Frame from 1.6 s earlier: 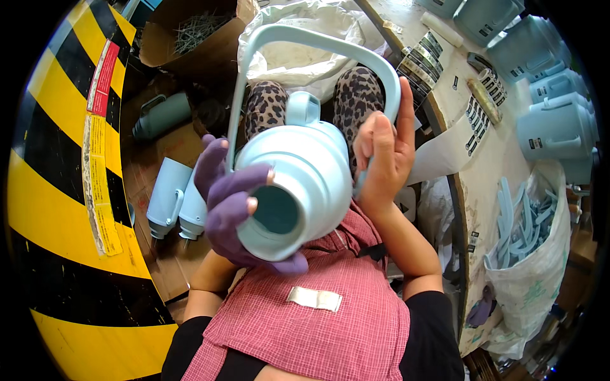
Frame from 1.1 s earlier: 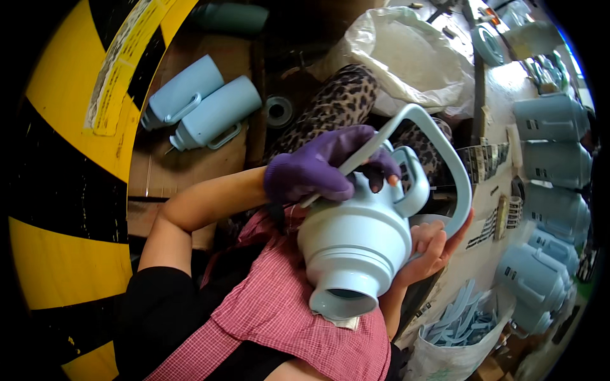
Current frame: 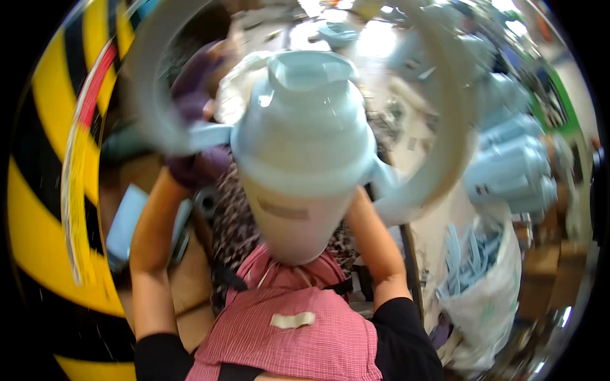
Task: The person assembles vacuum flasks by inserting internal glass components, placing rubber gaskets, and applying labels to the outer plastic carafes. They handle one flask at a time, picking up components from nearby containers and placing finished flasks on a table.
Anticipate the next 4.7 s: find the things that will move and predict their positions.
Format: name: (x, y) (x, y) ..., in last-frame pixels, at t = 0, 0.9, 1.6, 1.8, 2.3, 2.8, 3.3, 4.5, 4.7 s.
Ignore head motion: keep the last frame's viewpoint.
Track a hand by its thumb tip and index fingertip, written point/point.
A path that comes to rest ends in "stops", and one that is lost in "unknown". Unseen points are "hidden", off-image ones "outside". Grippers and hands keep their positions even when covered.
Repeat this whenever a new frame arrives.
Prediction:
light blue flask shell: (300, 157) (510, 183) (496, 171) stops
light blue flask shell: (162, 239) (162, 239) (160, 208) (150, 164) (105, 185) (249, 204) (149, 19) (210, 169) (265, 150)
light blue arched carry handle: (443, 76) (522, 204) (504, 189) stops
thin plastic sprue: hidden hidden hidden hidden (169, 154) (287, 234) (151, 32) hidden hidden
left hand: (241, 149)/(250, 118) (206, 178)/(207, 170) (184, 200)/(185, 199) (199, 213)/(202, 206) (166, 203)/(184, 122) (278, 231)/(294, 167) (205, 50)/(169, 1) (146, 249)/(120, 158) (277, 220)/(255, 150)
right hand: (343, 152)/(326, 139) (491, 199)/(495, 204) (302, 193)/(294, 184) (227, 199)/(205, 181) (329, 209)/(330, 214) (275, 232)/(282, 208) (272, 81)/(269, 48) (266, 96)/(269, 96) (280, 91)/(282, 92)

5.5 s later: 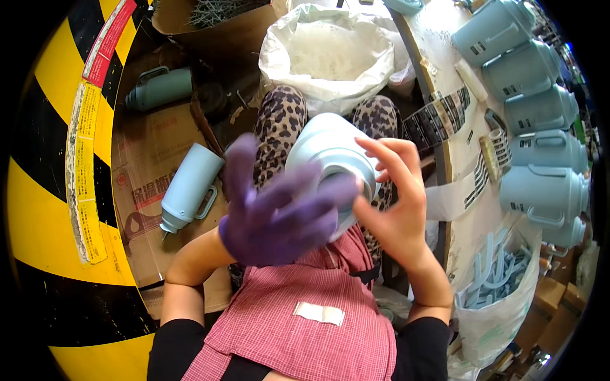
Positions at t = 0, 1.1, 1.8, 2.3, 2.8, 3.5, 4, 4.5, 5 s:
light blue flask shell: (331, 167) (338, 161) (307, 164) (312, 167) (316, 164) (322, 164) (324, 165) (322, 164) (317, 161)
translucent rubber gasket ring: (343, 179) (345, 164) hidden hidden hidden hidden hidden hidden hidden
rectangular black product label: hidden hidden hidden hidden (455, 99) (422, 168) (330, 225) (324, 221) (304, 211)
left hand: (339, 213)/(329, 199) (352, 211)/(331, 162) (315, 202)/(291, 174) (327, 70)/(324, 82) (318, 71)/(312, 66) (321, 256)/(316, 198) (320, 240)/(314, 202) (307, 232)/(318, 225) (292, 73)/(298, 61)
right hand: (362, 190)/(358, 146) (356, 202)/(360, 189) (398, 180)/(382, 160) (455, 102)/(462, 96) (458, 104)/(462, 102) (434, 164)/(435, 153) (341, 215)/(347, 197) (340, 201)/(363, 168) (476, 197)/(481, 189)

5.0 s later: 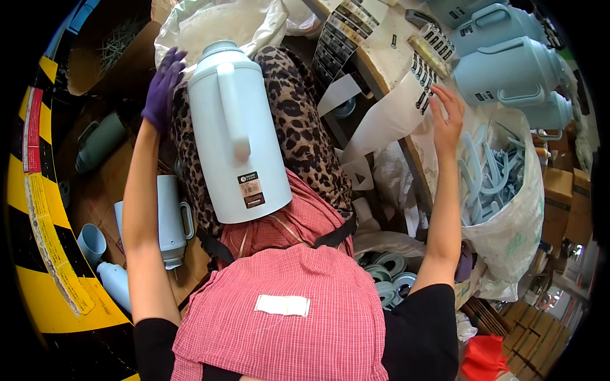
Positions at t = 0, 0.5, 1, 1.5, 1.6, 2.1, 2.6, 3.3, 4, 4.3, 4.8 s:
light blue flask shell: (238, 135) (229, 143) (234, 147) (235, 130) (232, 130) (230, 131) (235, 133) (239, 141) (215, 161) (186, 165) (232, 139)
rectangular black product label: (251, 190) (293, 196) hidden hidden hidden hidden hidden hidden hidden hidden hidden
narrow black sticker: hidden (420, 94) (417, 97) (412, 111) (365, 119) (230, 96) (232, 90) (213, 99) (155, 144) (107, 156) (162, 197)
light blue round base cap: hidden hidden hidden hidden hidden hidden hidden hidden (391, 275) (402, 269) (373, 119)
left hand: (179, 69)/(183, 56) (162, 54)/(167, 57) (224, 44)/(212, 49) (190, 102)/(186, 86) (191, 133)/(188, 119) (210, 105)/(210, 104) (216, 94)/(208, 99) (197, 64)/(191, 55) (165, 59)/(172, 62) (119, 113)/(128, 94) (150, 160)/(149, 138)
right hand: (428, 99)/(431, 88) (414, 100)/(416, 89) (414, 99)/(416, 88) (409, 119)/(412, 116) (371, 129)/(374, 124) (238, 91)/(243, 89) (240, 86)/(249, 87) (288, 144)/(287, 126) (381, 280)/(385, 263) (415, 260)/(412, 248) (348, 227)/(401, 159)

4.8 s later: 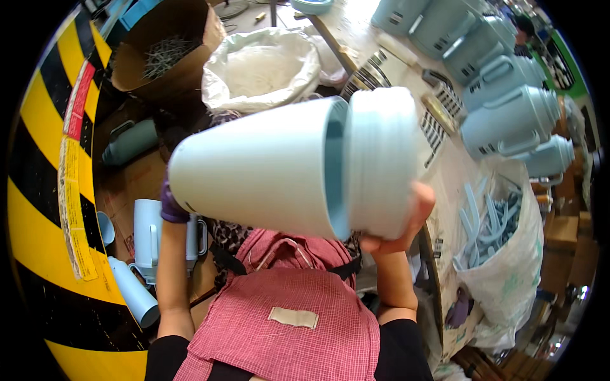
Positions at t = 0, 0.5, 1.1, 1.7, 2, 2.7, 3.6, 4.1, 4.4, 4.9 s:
light blue flask shell: (262, 170) (250, 161) (306, 178) (288, 171) (303, 186) (242, 192) (289, 243) (285, 241) (244, 222) (241, 227)
light blue arched carry handle: hidden hidden hidden (505, 157) (510, 93) (265, 64) (220, 132) (237, 122) (189, 106) (172, 117)
light blue round base cap: (381, 162) (384, 153) (391, 204) (329, 207) hidden hidden hidden hidden hidden hidden
left hand: (185, 170)/(188, 150) (140, 183)/(131, 168) (168, 156)/(176, 135) (155, 184)/(169, 111) (240, 267)/(192, 182) (268, 267)/(213, 199) (233, 216)/(230, 189) (224, 208)/(232, 177) (194, 209)/(217, 192) (217, 177)/(226, 171)
right hand: (355, 245)/(399, 193) (410, 184)/(393, 151) (423, 167)/(406, 132) (525, 194)/(529, 184) (484, 167)/(524, 163) (327, 120)/(335, 85) (336, 163)/(338, 122) (365, 169)/(360, 127) (356, 169)/(337, 138) (322, 274)/(307, 238)

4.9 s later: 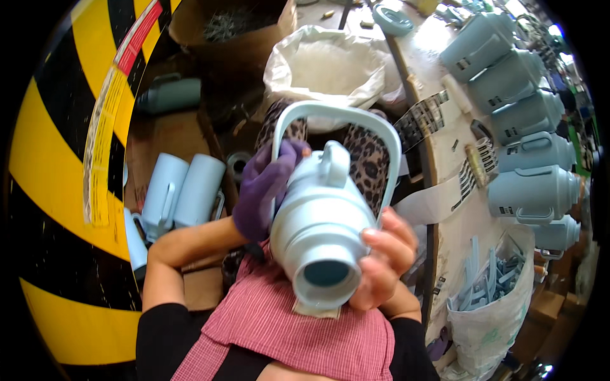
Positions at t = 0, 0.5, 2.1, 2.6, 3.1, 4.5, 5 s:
light blue flask shell: (322, 227) (302, 168) (532, 202) stops
light blue flask shell: (198, 192) (198, 192) (198, 192) (198, 192) (199, 196) (328, 142) (299, 103)
light blue arched carry handle: (335, 110) outside hidden hidden (537, 218) stops
thin plastic sprue: (177, 249) (177, 249) (177, 249) (177, 249) (183, 251) (355, 109) (310, 145)
left hand: (285, 165)/(293, 162) (253, 92)/(266, 75) (327, 197)/(324, 194) (220, 209)/(219, 205) (236, 224)/(216, 212) (344, 238)/(380, 163) (323, 190)/(334, 94)
right hand: (371, 283)/(371, 250) (395, 135)/(379, 112) (334, 192)/(333, 183) (394, 173)/(404, 162) (291, 152)/(294, 144) (375, 177)/(356, 90) (319, 175)/(337, 160)

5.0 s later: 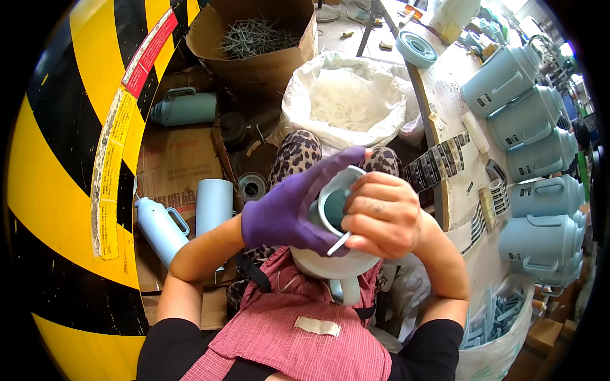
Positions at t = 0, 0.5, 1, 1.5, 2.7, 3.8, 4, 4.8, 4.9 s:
light blue flask shell: (338, 233) (336, 247) (336, 264) (334, 219) (300, 170) (262, 193) (255, 200) (330, 199) (330, 199)
thin plastic sprue: (338, 244) (334, 278) (307, 239) (282, 200) hidden (237, 83) (216, 89) hidden hidden
grey striped cloth: hidden hidden hidden hidden hidden (372, 251) (356, 249) (410, 278) (403, 277)
left hand: (340, 254)/(360, 152) (325, 287)/(361, 181) (332, 289)/(374, 199) (298, 238)/(303, 162) (310, 92)/(320, 82) (244, 99)/(262, 99) (231, 104)/(256, 106) (394, 283)/(401, 271) (393, 272)/(397, 263)
right hand: (338, 241)/(357, 226) (340, 273)/(360, 245) (349, 272)/(362, 261) (412, 228)/(420, 207) outside (366, 280)/(366, 276) (347, 260)/(350, 252) (421, 287)/(419, 268) (399, 287)/(396, 279)

